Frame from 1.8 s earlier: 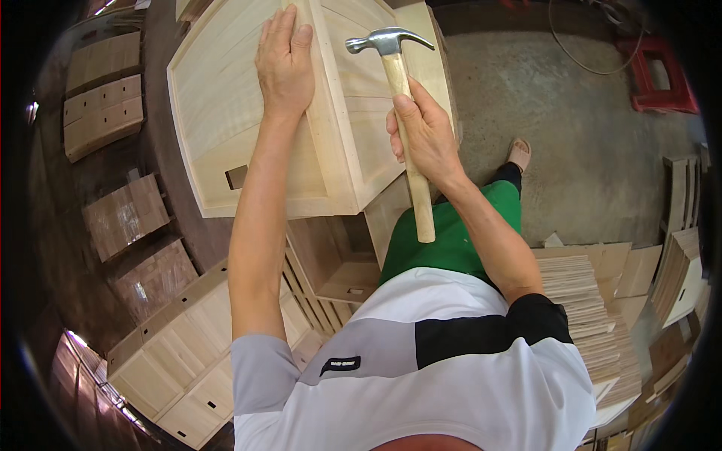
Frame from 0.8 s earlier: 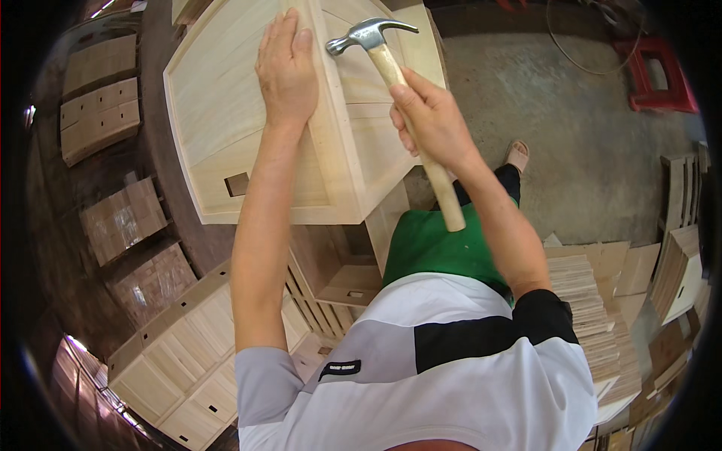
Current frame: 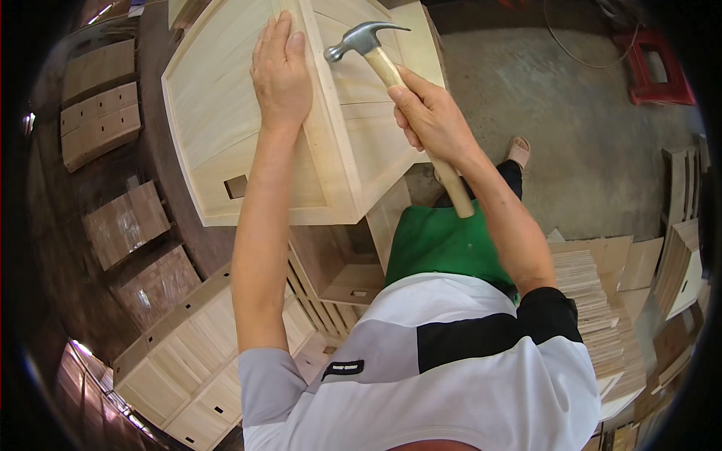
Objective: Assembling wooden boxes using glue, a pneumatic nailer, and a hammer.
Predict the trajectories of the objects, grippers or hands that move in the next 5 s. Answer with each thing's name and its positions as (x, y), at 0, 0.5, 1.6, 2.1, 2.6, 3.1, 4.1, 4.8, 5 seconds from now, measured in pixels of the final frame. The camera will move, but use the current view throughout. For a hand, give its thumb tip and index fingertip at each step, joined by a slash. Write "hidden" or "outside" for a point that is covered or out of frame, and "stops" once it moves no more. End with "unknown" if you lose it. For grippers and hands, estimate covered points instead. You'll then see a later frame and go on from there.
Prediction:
claw hammer with wooden handle: (411, 110) (447, 135) (430, 131) (419, 126) (414, 127) (459, 150) (501, 175) (619, 112) (646, 71)
left hand: (302, 34)/(289, 14) (317, 43)/(285, 17) (314, 59)/(292, 35) (311, 58)/(297, 34) (312, 56)/(298, 33) (336, 78)/(302, 32) (343, 141)/(321, 83) (349, 202)/(312, 158) (347, 202)/(304, 170)
right hand: (395, 90)/(383, 79) (442, 114)/(430, 97) (415, 114)/(408, 94) (396, 113)/(400, 84) (400, 107)/(398, 80) (447, 127)/(444, 103) (493, 148)/(493, 122) (604, 104)/(600, 104) (633, 61)/(630, 58)

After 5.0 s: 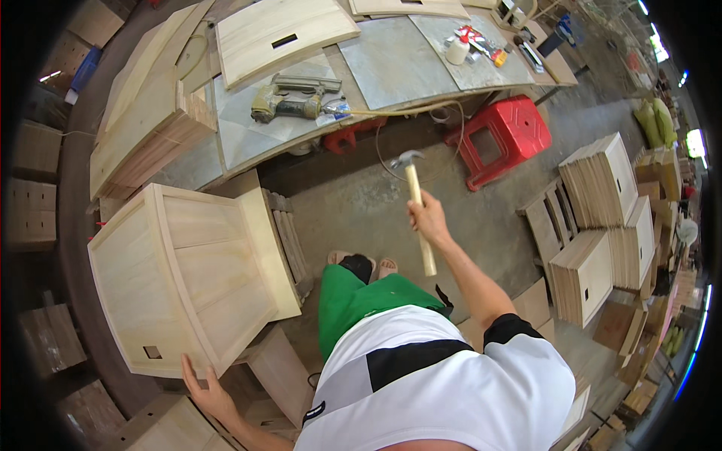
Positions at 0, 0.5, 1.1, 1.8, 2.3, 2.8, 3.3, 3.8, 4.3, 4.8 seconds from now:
claw hammer with wooden handle: (419, 209) (435, 82) (422, 70) stops
partly assembled wooden box: (180, 276) (180, 276) (180, 276) (180, 276) (175, 282) (199, 324) (217, 331) (221, 312) (184, 285) (199, 292)
left hand: (210, 369)/(186, 353) (289, 258)/(280, 244) (327, 305)/(321, 305) (346, 344)/(344, 344) (334, 323)/(329, 325) outside (247, 443)/(235, 440) (223, 361)/(209, 356) (221, 316)/(200, 308) (290, 265)/(281, 254)
right hand: (410, 203)/(410, 199) (433, 98)/(437, 86) (388, 43)/(391, 36) (165, 364)/(141, 342) (159, 352)/(130, 339) (102, 302)/(104, 302) (188, 255)/(187, 262) (222, 237)/(221, 236) (202, 186)/(199, 187) (384, 60)/(380, 56)

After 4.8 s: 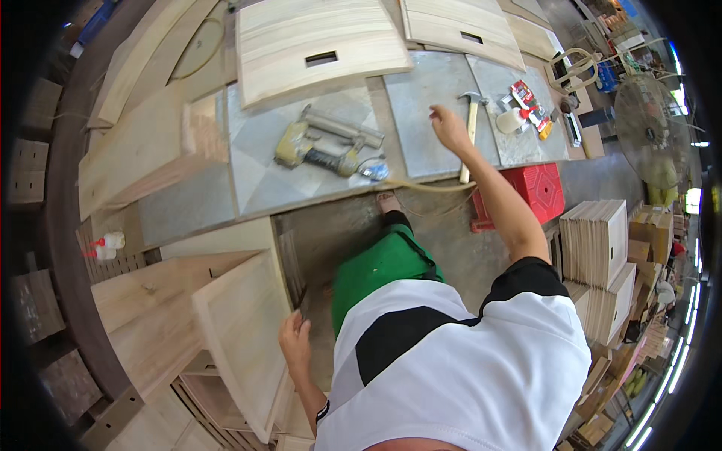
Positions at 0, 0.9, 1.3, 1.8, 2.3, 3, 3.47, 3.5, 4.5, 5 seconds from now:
framed wooden panel with handle slot: (463, 25) (458, 15) outside (210, 91) (183, 374) (168, 359) (188, 353) (187, 353) (189, 355) (180, 376)
left hand: (307, 327)/(298, 315) (338, 338)/(333, 336) (340, 307)/(330, 300) (171, 396)/(147, 387) (224, 442)/(232, 441) (208, 432)/(215, 429) (215, 427)/(221, 425) (214, 428)/(220, 425) (205, 424)/(202, 435) (207, 310)/(180, 302)
right hand: (436, 118)/(431, 109) (466, 46)/(466, 34) outside unknown

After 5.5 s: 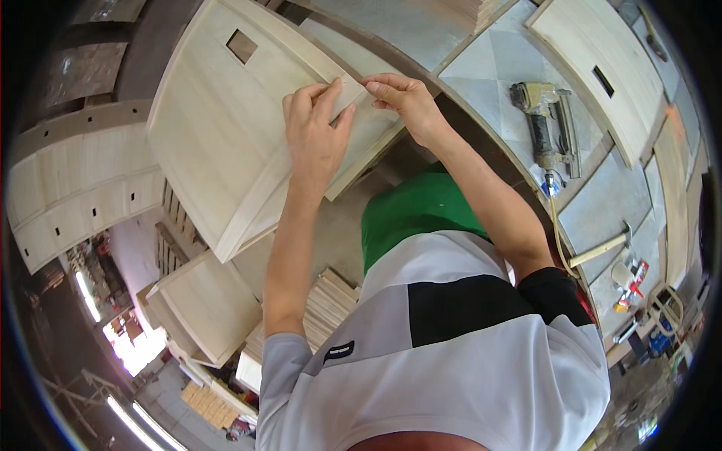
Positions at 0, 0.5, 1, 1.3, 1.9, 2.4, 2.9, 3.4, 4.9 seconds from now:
framed wooden panel with handle slot: (237, 124) (235, 117) (232, 111) (232, 112) (232, 112) (229, 114) (223, 109) (226, 106) (241, 146)
yellow pneumatic nailer: (545, 124) (545, 124) (545, 124) (545, 124) (545, 124) (545, 124) (545, 124) (545, 124) (423, 97)
left hand: (352, 110)/(341, 82) (346, 113)/(337, 86) (345, 114)/(335, 85) (345, 113)/(334, 85) (344, 112)/(334, 84) (338, 119)/(328, 88) (331, 122)/(320, 90) (332, 120)/(323, 89) (352, 100)/(348, 76)
right hand: (372, 84)/(362, 84) (359, 81)/(348, 90) (354, 84)/(347, 93) (351, 85)/(347, 94) (357, 82)/(351, 91) (346, 91)/(344, 101) (344, 91)/(340, 101) (342, 95)/(343, 100) (406, 85)/(441, 74)

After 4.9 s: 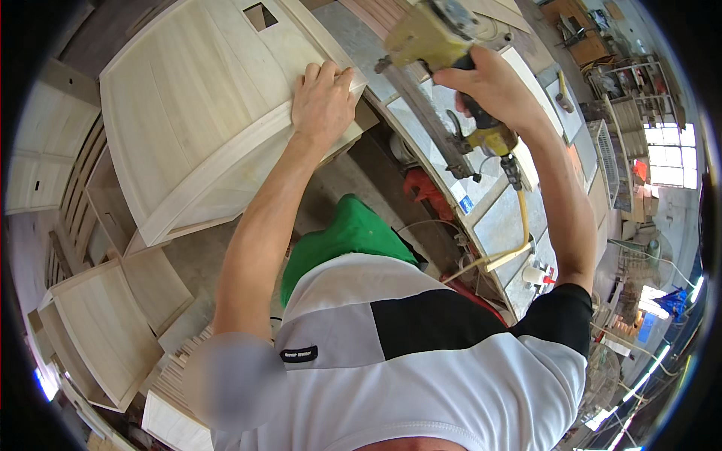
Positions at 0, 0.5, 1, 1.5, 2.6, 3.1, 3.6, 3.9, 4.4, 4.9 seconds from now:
yellow pneumatic nailer: (449, 85) (425, 83) (423, 84) (414, 98) (151, 246) (153, 254) (190, 217) (203, 212) (265, 167) (295, 152)
left hand: (346, 93)/(351, 73) (347, 92)/(352, 76) (342, 101)/(338, 74) (169, 232)/(155, 202) (172, 226)/(161, 203) (173, 225)/(163, 203) (173, 225)/(162, 197) (171, 226)/(161, 201) stops
right hand: (439, 76)/(451, 79) (408, 74)/(421, 78) (415, 76)/(429, 80) (409, 80)/(418, 83) (144, 262)/(159, 242) (142, 267)/(158, 252) (175, 230)/(197, 216) (183, 221)/(206, 212) (240, 175)/(268, 165) (273, 154)/(298, 148)

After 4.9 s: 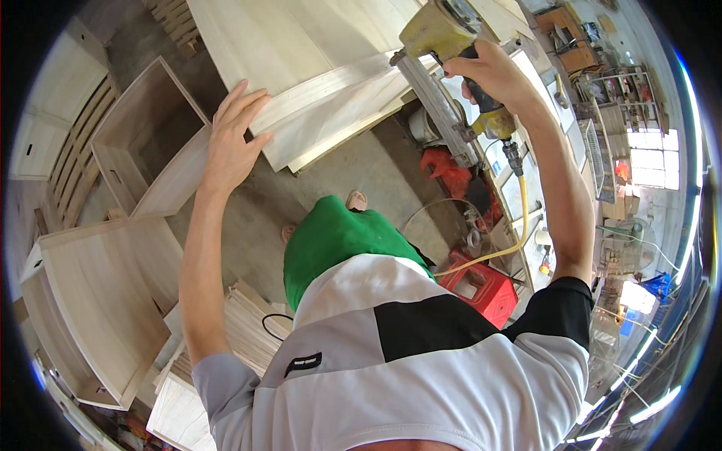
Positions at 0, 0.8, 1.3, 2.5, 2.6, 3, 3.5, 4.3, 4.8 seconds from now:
partly assembled wooden box: (316, 77) (316, 77) (316, 77) (310, 48) (310, 53) (319, 45) (307, 39) (266, 34) (284, 39)
framed wooden panel with handle slot: (305, 39) (305, 39) (305, 39) (312, 24) (311, 30) (318, 30) (316, 25) (258, 5) (282, 22)
yellow pneumatic nailer: (451, 73) (483, 69) (480, 70) (495, 109) (495, 109) (495, 109) (495, 109) hidden hidden
left hand: (263, 134)/(269, 95) (261, 135)/(269, 96) (261, 135)/(266, 97) outside outside outside outside (107, 36)/(112, 46) (301, 84)/(277, 87)
right hand: (449, 66)/(457, 71) (478, 55)/(484, 61) (477, 57)/(484, 60) (473, 122)/(480, 116) (459, 123)/(461, 119) (398, 91)/(397, 91) (376, 76)/(384, 81) outside outside

